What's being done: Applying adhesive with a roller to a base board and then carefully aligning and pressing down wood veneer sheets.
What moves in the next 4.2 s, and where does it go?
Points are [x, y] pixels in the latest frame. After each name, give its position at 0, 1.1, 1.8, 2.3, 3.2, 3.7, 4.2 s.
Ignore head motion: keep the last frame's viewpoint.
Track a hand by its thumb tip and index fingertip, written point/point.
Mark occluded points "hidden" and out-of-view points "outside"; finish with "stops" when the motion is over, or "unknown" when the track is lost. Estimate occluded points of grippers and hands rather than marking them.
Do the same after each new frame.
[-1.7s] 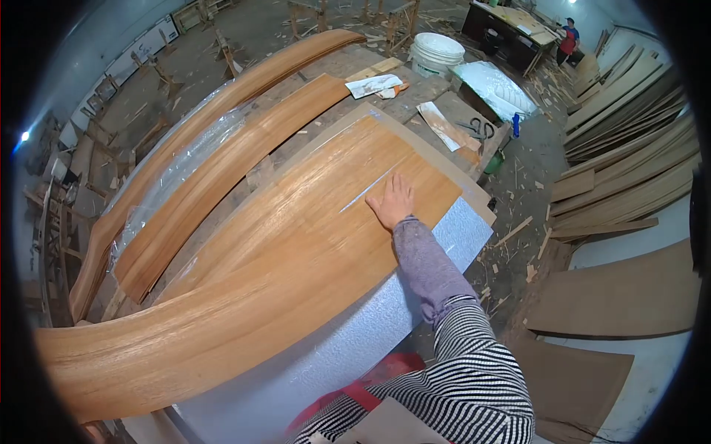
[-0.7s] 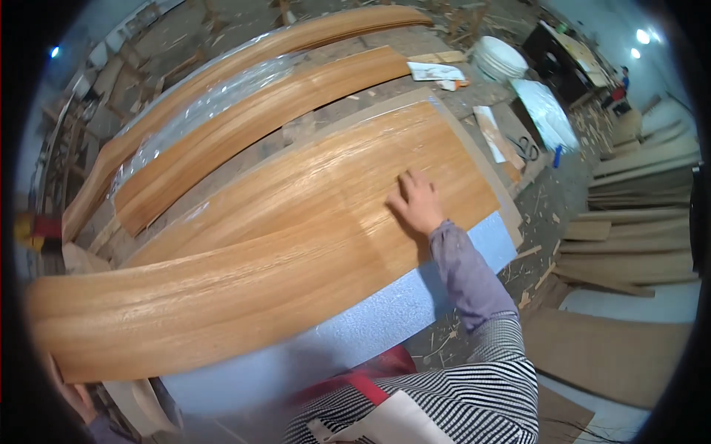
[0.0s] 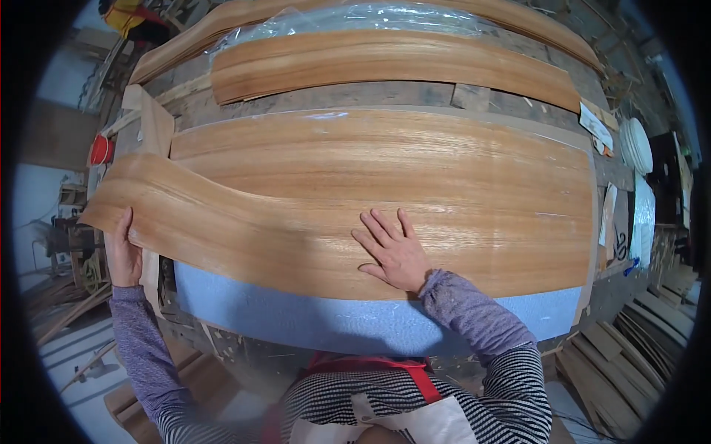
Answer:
golden wood veneer sheet: [372, 250] [334, 230] [345, 239] stops
golden wood veneer sheet: [378, 153] [378, 153] [378, 153] [378, 153] [378, 153] [378, 153] [288, 155]
left hand: [126, 214]/[128, 200] [217, 218]/[205, 197] [201, 212]/[186, 192] [449, 188]/[441, 154] [296, 226]/[282, 199] [181, 211]/[172, 202] [168, 170]/[169, 174]
right hand: [363, 270]/[359, 233] [220, 229]/[213, 203] [421, 232]/[440, 199] [565, 215]/[581, 201] [514, 238]/[535, 212] [280, 248]/[275, 214] [224, 208]/[217, 183]

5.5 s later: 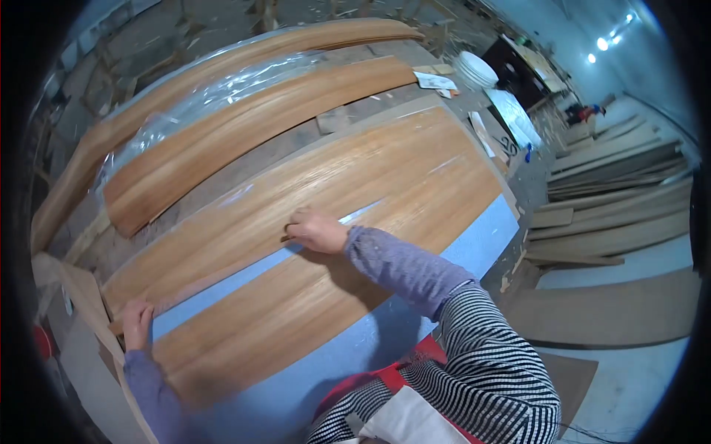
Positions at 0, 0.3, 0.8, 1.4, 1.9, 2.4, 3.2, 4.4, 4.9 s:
golden wood veneer sheet: [294, 200] [311, 185] [343, 167] [268, 214] [212, 245] [200, 266] [243, 225] stops
long pale veneer strip: [98, 327] [98, 327] [98, 327] [98, 327] [98, 327] [98, 327] [98, 327] outside hidden
left hand: [148, 309]/[145, 308] [139, 306]/[138, 307] [131, 309]/[130, 307] [141, 306]/[141, 304] [128, 336]/[126, 330] [134, 365]/[131, 360] [141, 295]/[133, 287] outside unknown
right hand: [293, 241]/[293, 236] [309, 233]/[308, 228] [396, 182]/[395, 179] [403, 189]/[397, 162] [197, 340]/[167, 315] [174, 364]/[147, 343] [392, 215]/[385, 195] [293, 397]/[295, 396] [251, 392]/[236, 397]

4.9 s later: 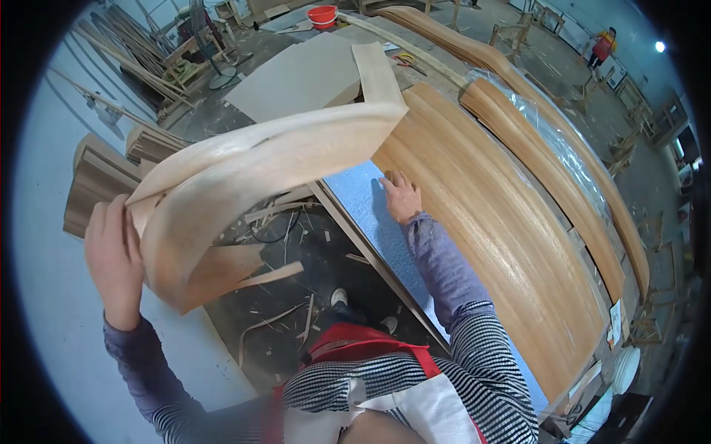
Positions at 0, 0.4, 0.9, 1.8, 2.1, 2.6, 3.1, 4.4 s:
long pale veneer strip: [256, 166] [247, 194] [240, 209] [201, 186] [298, 170] [532, 389] [487, 362] [519, 282]
left hand: [126, 215]/[126, 201] [135, 209]/[137, 206] [132, 243]/[136, 238] [122, 198]/[128, 210] [134, 211]/[128, 216] [320, 148]/[307, 145] [306, 104]/[301, 99] [296, 53]/[286, 49]
right hand: [390, 193]/[384, 180] [383, 185]/[372, 174] [403, 163]/[402, 173] [330, 111]/[319, 97] [497, 136]/[490, 120] unknown

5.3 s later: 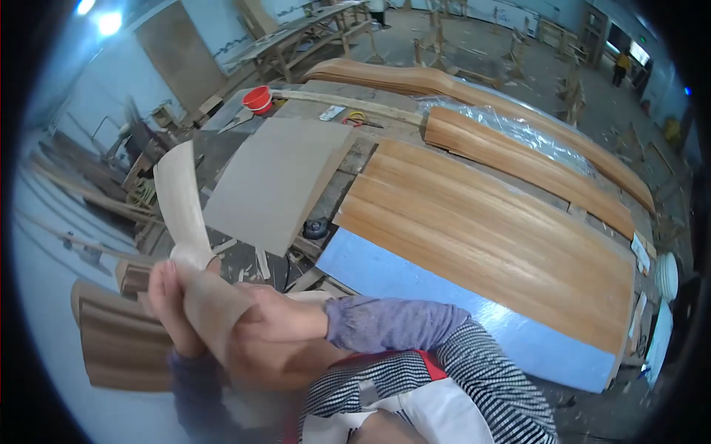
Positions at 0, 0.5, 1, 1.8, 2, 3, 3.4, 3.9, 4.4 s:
long pale veneer strip: [233, 327] [216, 297] [193, 308] [301, 76] [318, 55] [321, 78] stops
left hand: [172, 271]/[182, 262] [206, 292]/[194, 266] unknown
right hand: [235, 329]/[216, 300] [211, 255]/[204, 252] [218, 295]/[210, 287] [329, 251]/[335, 252] [336, 273]/[342, 276] [435, 353]/[436, 353] [433, 356]/[437, 360] [434, 355]/[437, 357] [435, 351]/[436, 352]

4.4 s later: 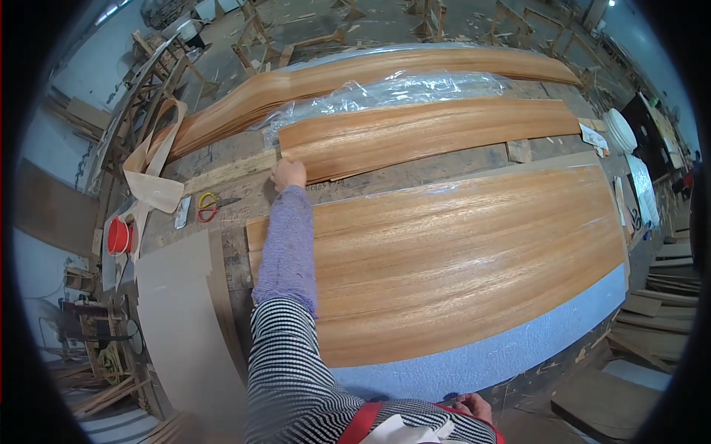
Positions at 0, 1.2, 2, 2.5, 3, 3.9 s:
left hand: [296, 162]/[290, 166] [281, 165]/[281, 168] [282, 157]/[284, 159] [289, 162]/[288, 161] [285, 150]/[284, 153] [295, 135]/[292, 136]

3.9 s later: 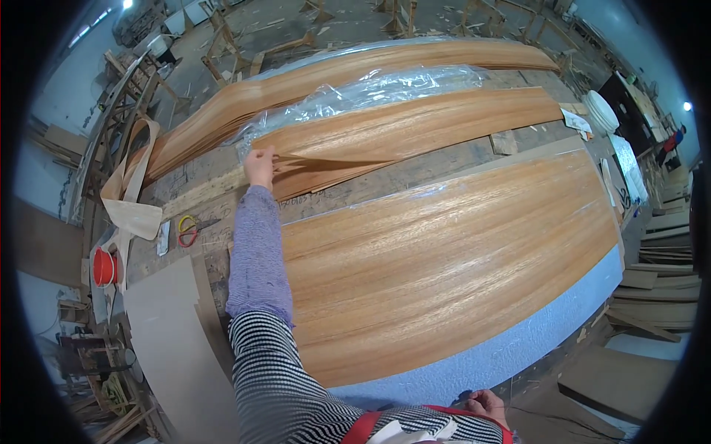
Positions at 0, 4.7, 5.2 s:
golden wood veneer sheet: [405, 125] [446, 337] [456, 340]
right hand: [470, 402]/[472, 399] [597, 264]/[609, 257] [589, 273]/[603, 260]

